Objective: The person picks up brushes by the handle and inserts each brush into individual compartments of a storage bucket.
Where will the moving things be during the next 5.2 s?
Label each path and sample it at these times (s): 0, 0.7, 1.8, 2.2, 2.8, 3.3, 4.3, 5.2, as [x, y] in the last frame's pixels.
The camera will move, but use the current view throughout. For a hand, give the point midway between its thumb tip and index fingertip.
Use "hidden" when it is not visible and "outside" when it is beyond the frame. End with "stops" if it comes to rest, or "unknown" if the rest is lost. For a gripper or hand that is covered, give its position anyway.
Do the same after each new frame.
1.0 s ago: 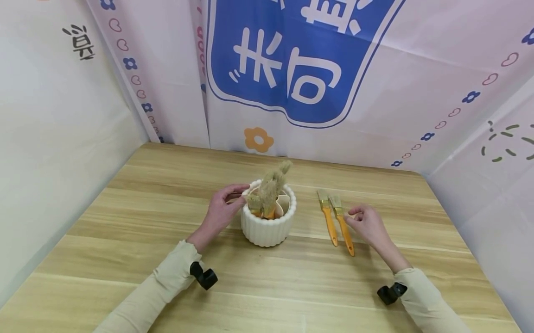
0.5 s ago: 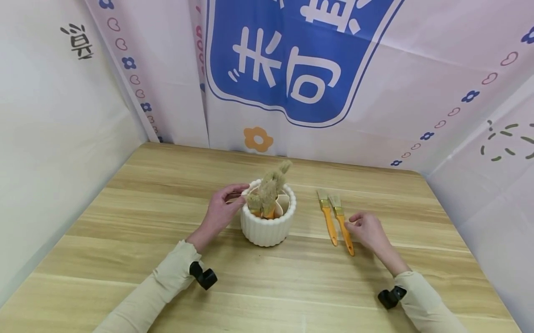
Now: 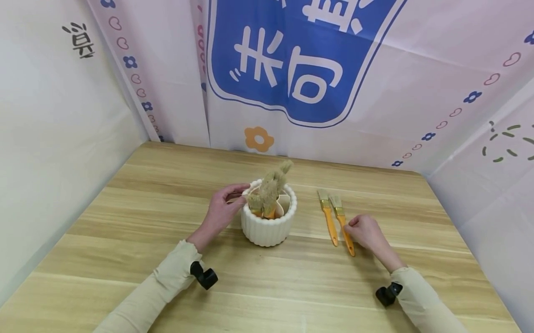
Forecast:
orange-handled paintbrush: [343, 223] [344, 223] [349, 201] [347, 197] [344, 191] [339, 186] [328, 175] [304, 178]
right hand: [339, 228] [337, 225] [342, 207] [337, 202] [332, 198] [325, 193] [313, 181] [291, 184]

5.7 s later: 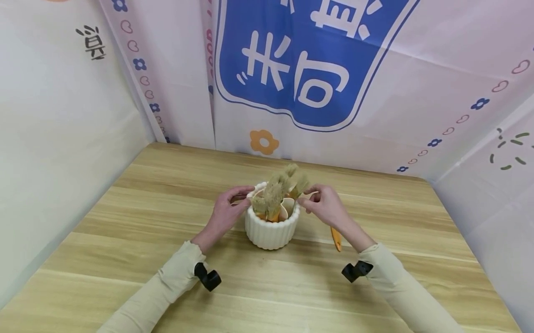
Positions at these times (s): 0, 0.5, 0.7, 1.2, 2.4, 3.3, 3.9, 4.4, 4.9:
orange-handled paintbrush: [333, 228] [333, 228] [333, 228] [333, 228] [332, 221] [336, 218] [343, 203] [342, 197] [341, 192]
right hand: [293, 198] [311, 207] [317, 210] [329, 219] [326, 226] [330, 218] [331, 209] [328, 201] [327, 196]

